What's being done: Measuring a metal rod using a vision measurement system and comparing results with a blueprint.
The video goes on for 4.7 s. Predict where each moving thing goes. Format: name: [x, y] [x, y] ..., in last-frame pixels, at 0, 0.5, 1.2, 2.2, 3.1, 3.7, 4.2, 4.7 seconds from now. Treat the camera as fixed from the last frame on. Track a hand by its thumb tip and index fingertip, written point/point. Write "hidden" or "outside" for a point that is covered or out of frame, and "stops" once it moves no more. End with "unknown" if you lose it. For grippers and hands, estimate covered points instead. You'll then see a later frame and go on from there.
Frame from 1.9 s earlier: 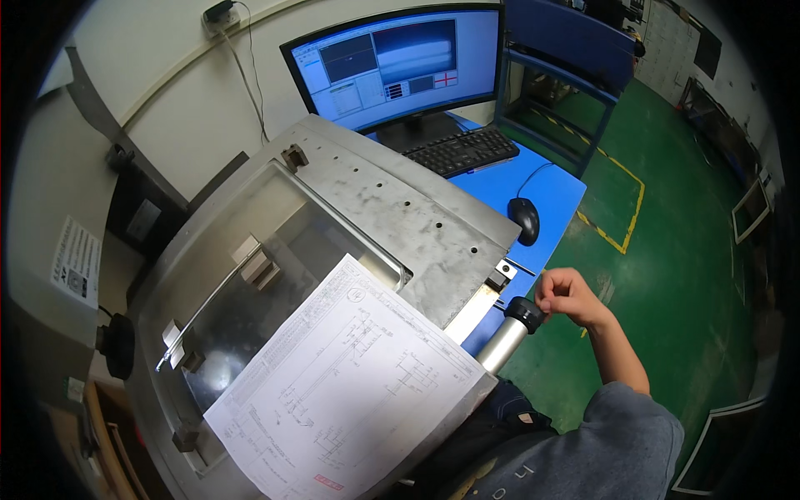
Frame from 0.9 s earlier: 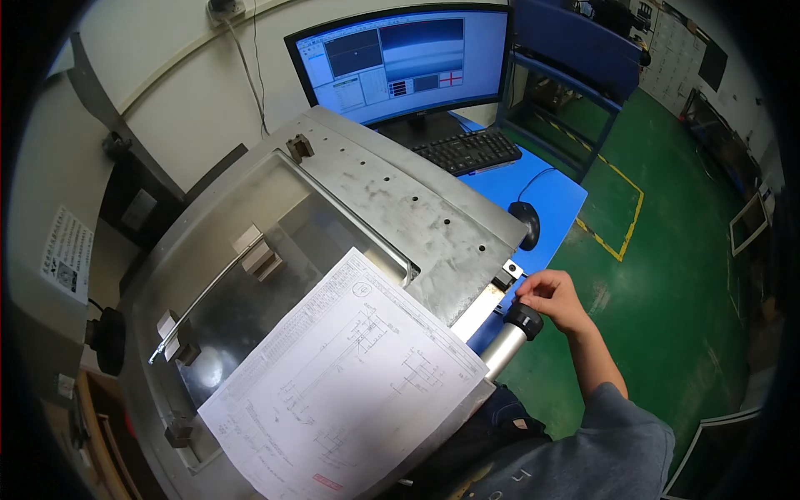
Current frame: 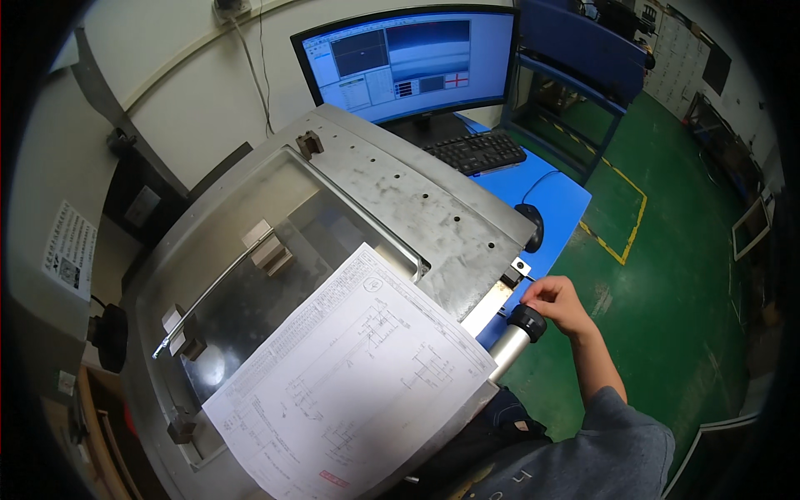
right hand: [527, 308]/[527, 300] [522, 304]/[523, 296] [523, 309]/[523, 300] [523, 306]/[526, 307] [543, 339]/[515, 308] stops

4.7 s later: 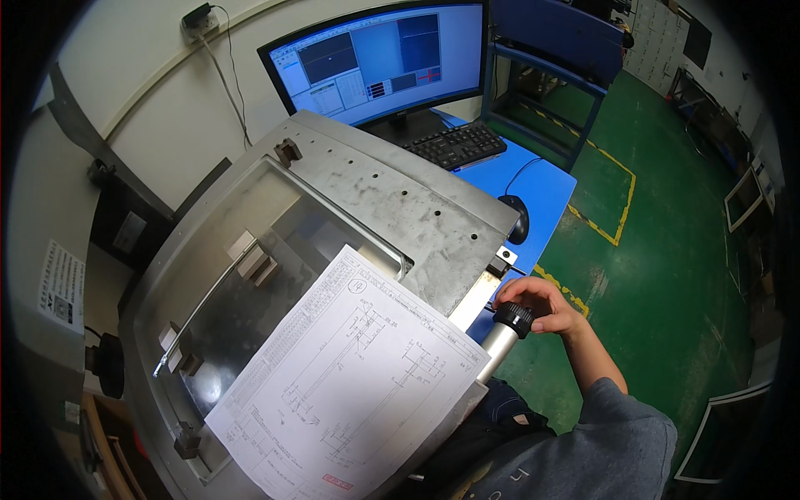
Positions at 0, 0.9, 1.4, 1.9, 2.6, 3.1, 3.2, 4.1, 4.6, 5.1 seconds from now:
large black ribbed adjustment knob: [514, 319] [536, 296] [540, 294] [540, 293] [539, 293] [539, 292] [539, 292] [539, 292] [540, 293] [533, 303]
metal measuring stage with glass plate: [304, 289] [275, 334] [277, 337] [276, 335] [277, 331] [277, 329] stops
right hand: [537, 329]/[507, 299] [554, 308]/[521, 278] [558, 306]/[525, 274] [557, 306]/[524, 274] [557, 304]/[523, 270] [556, 305]/[523, 271] [556, 305]/[523, 271] [557, 304]/[524, 269] [560, 305]/[527, 271] [556, 311]/[520, 280]

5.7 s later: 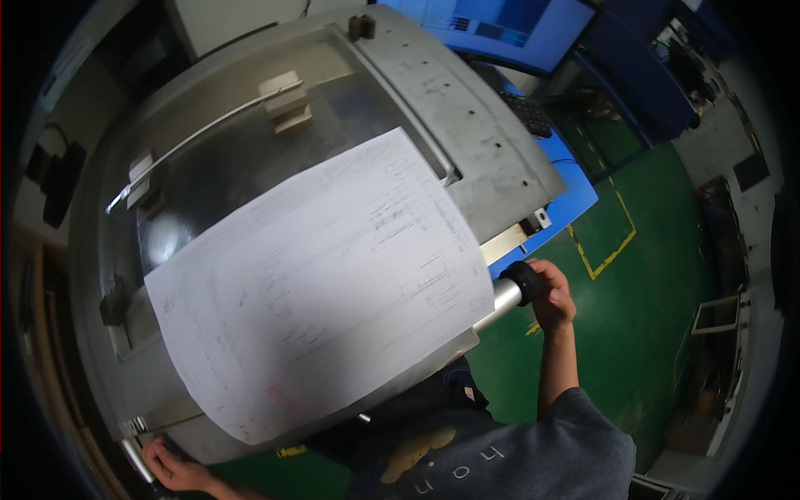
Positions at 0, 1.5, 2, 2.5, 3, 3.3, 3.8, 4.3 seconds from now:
right hand: [556, 298]/[531, 271] [540, 295]/[526, 278] stops

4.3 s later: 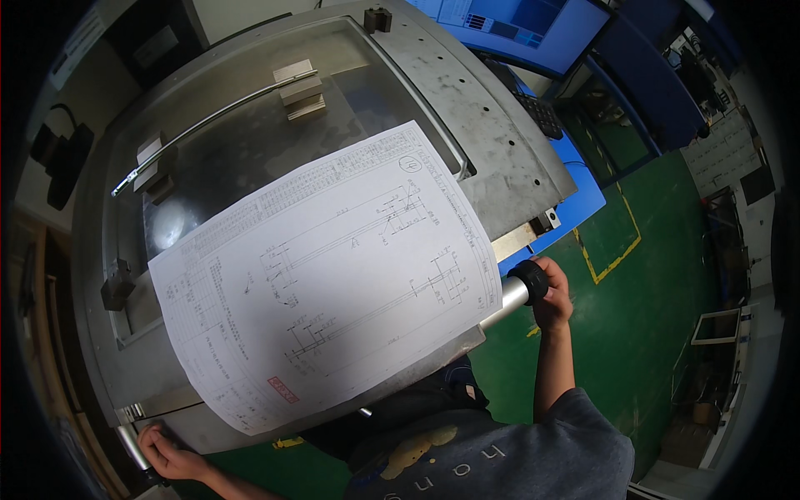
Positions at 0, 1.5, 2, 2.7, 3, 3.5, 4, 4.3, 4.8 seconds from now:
metal measuring stage with glass plate: [271, 191] [295, 177] stops
right hand: [547, 289]/[533, 276] [529, 195]/[547, 178] [531, 197]/[546, 181] unknown

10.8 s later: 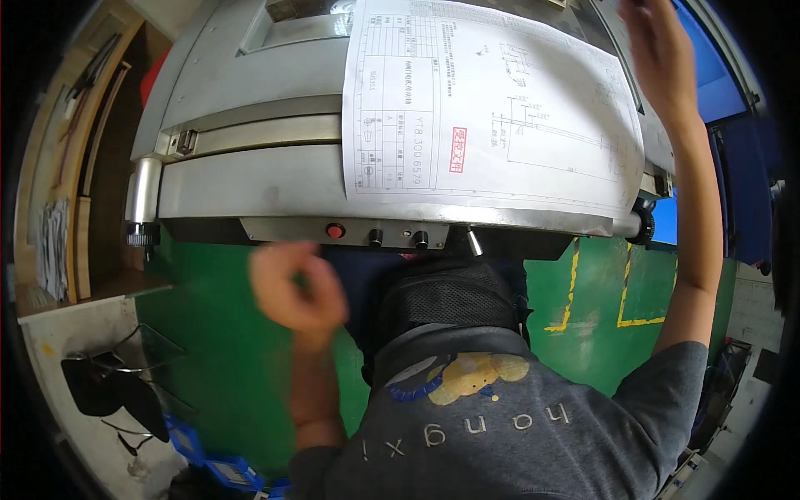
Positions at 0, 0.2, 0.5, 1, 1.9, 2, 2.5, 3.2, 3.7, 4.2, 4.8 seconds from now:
thin metal rod: [692, 30] hidden [743, 219] [696, 243] [677, 236] [677, 236] [677, 238] [675, 246] [670, 239] [668, 233] [704, 200]
left hand: [310, 256]/[307, 244] [432, 264]/[423, 251] [414, 260]/[406, 253] [407, 260]/[398, 248] [407, 260]/[394, 254] [393, 264]/[380, 256] [362, 255]/[363, 253] [376, 252]/[371, 251] [375, 252]/[372, 249] [364, 266]/[351, 254] [254, 277]/[256, 271]
right hand: [625, 15]/[618, 1] [736, 147]/[738, 127] [713, 250]/[717, 239] [673, 244]/[671, 248] [659, 234]/[656, 241] [660, 234]/[657, 242] [659, 235]/[656, 244] [661, 241]/[660, 247] [656, 232]/[655, 240] [654, 230]/[650, 237] [690, 189]/[681, 184]

